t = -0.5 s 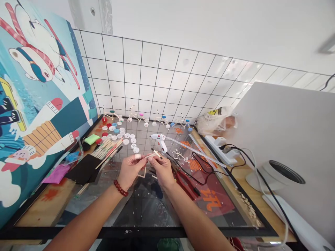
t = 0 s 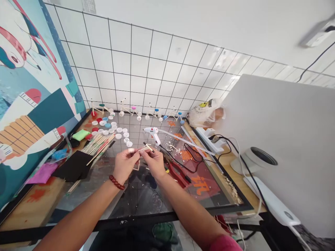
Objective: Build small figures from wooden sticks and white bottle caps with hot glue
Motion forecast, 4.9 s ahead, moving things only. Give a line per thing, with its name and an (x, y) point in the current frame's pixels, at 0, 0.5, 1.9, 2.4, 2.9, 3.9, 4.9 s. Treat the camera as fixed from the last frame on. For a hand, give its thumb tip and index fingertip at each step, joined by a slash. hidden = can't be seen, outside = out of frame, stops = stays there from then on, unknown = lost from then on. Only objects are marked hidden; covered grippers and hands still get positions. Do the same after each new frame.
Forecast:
T-shaped wooden stick piece with black tip: (147, 147) (146, 147) (146, 149) (148, 148) (151, 144) (149, 140) (150, 143)
left hand: (142, 151)/(141, 150) (141, 152)/(141, 151) (140, 153)/(141, 153) (142, 151)/(143, 151) (135, 146)/(136, 146) (144, 150)/(145, 151) (146, 152)/(146, 154)
right hand: (141, 151)/(139, 152) (140, 151)/(139, 153) (140, 152)/(138, 152) (142, 150)/(140, 152) (146, 147)/(145, 154) (144, 147)/(144, 150) (144, 149)/(141, 150)

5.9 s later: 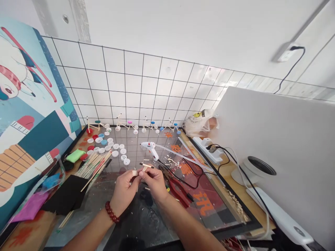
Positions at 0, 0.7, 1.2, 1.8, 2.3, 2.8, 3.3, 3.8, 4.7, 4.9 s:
T-shaped wooden stick piece with black tip: (146, 167) (150, 167) (152, 162) (136, 174) (134, 183) stops
wooden stick frame on white bottle cap base: (133, 192) (133, 192) (132, 175) (119, 171) (126, 178) (132, 177) (137, 180) (133, 186) (100, 174) (85, 167)
left hand: (142, 176)/(144, 177) (136, 193)/(137, 169) (135, 172)/(139, 167) (121, 158)/(124, 159) (131, 165)/(132, 169) (137, 173)/(138, 170) (137, 175)/(137, 176) (137, 174)/(133, 179) (108, 153)/(106, 157) (88, 148)/(87, 153)
right hand: (139, 174)/(137, 175) (145, 168)/(145, 170) (147, 165)/(146, 167) (136, 177)/(135, 177) (144, 169)/(141, 168) (139, 174)/(136, 175) (138, 177)/(138, 176) (137, 181)/(136, 182) (111, 186)/(114, 188) (157, 176)/(163, 181)

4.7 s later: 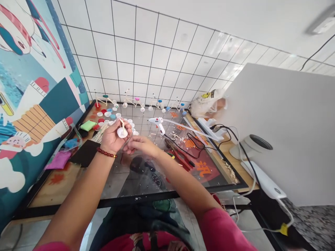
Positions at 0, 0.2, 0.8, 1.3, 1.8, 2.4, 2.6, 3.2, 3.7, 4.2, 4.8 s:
wooden stick frame on white bottle cap base: (122, 130) (108, 126) (123, 132) (112, 126) (78, 124) (143, 144) (145, 143) (146, 145) (150, 144) (147, 140) (140, 138)
left hand: (123, 118)/(121, 122) (103, 115)/(103, 118) (124, 120)/(123, 122) (109, 116)/(109, 118) (74, 111)/(74, 113) (145, 133)/(143, 135) (148, 135)/(146, 136) (152, 139)/(149, 140) (152, 138)/(151, 135) (149, 139)/(142, 128) (138, 130)/(143, 130)
right hand: (128, 146)/(130, 148) (169, 139)/(173, 144) (128, 135)/(131, 139) (204, 153)/(204, 156) (252, 151)/(249, 150) (181, 143)/(179, 142) (173, 141)/(173, 142) (150, 143)/(150, 146) (154, 142)/(154, 146) (166, 133)/(166, 138) (176, 140)/(179, 144)

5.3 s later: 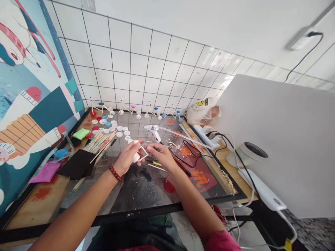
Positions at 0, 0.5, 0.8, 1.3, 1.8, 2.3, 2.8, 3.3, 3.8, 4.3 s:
left hand: (142, 142)/(144, 143) (149, 150)/(149, 148) (149, 150)/(147, 153) (142, 142)/(139, 145) (147, 146)/(146, 148) (148, 149)/(147, 150) (144, 145)/(143, 147) (146, 153)/(147, 153) (138, 142)/(138, 144) (147, 146)/(143, 150)
right hand: (146, 147)/(144, 150) (147, 157)/(147, 159) (147, 153)/(149, 157) (159, 147)/(160, 154) (150, 150)/(147, 149) (147, 153)/(150, 155) (150, 150)/(147, 151) (150, 155)/(148, 157) (164, 145)/(164, 151) (151, 153)/(146, 146)

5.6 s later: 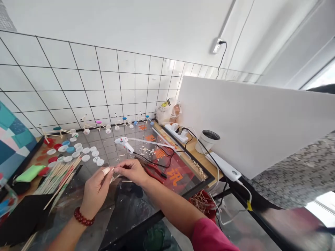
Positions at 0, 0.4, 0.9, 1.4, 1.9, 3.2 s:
wooden stick frame on white bottle cap base: (113, 174) (113, 175) (109, 179) (104, 174) (110, 172) (112, 175)
left hand: (113, 173)/(116, 170) (113, 174)/(116, 168) (109, 169)/(109, 167) (103, 166)/(103, 165) (112, 175)/(115, 172) unknown
right hand: (114, 170)/(115, 171) (117, 170)/(117, 170) (118, 165)/(120, 168) (114, 179)/(111, 171) (114, 172)/(112, 174) (115, 165)/(113, 169)

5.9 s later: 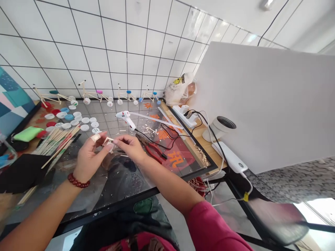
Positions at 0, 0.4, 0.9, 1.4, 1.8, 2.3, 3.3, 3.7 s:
wooden stick frame on white bottle cap base: (109, 144) (108, 144) (108, 143) (100, 142) (97, 144) (108, 148) (85, 133) (83, 142)
left hand: (111, 146)/(105, 134) (115, 148)/(111, 135) (113, 146)/(107, 133) (95, 133)/(104, 131) (96, 134)/(104, 132) (106, 138)/(111, 136) (87, 134)/(91, 129) (82, 133)/(88, 138)
right hand: (112, 142)/(114, 144) (114, 140)/(116, 142) (117, 137)/(116, 141) (117, 137)/(118, 140) (116, 139)/(117, 142) (112, 143)/(115, 143) (121, 150)/(119, 149) (106, 150)/(113, 149)

